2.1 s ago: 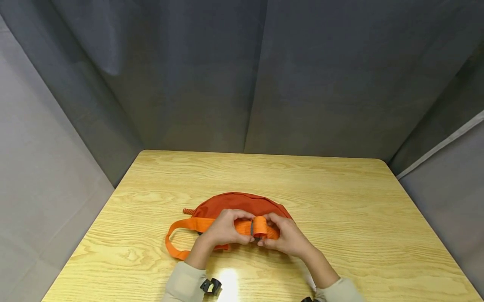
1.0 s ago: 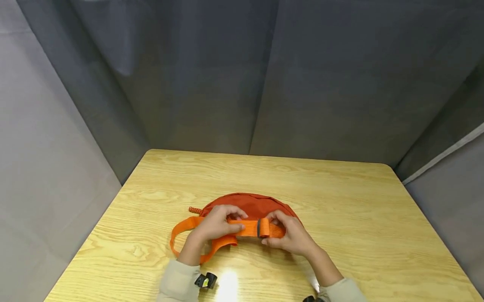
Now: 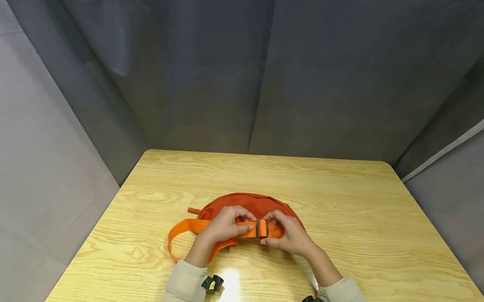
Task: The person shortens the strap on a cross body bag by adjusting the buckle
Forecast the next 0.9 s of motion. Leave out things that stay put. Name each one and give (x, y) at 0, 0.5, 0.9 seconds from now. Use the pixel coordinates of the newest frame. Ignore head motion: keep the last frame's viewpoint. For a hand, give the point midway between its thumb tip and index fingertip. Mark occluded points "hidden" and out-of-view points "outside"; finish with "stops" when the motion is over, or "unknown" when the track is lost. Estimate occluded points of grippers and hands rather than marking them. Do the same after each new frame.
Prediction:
left hand: (261, 222) (258, 222) (250, 222)

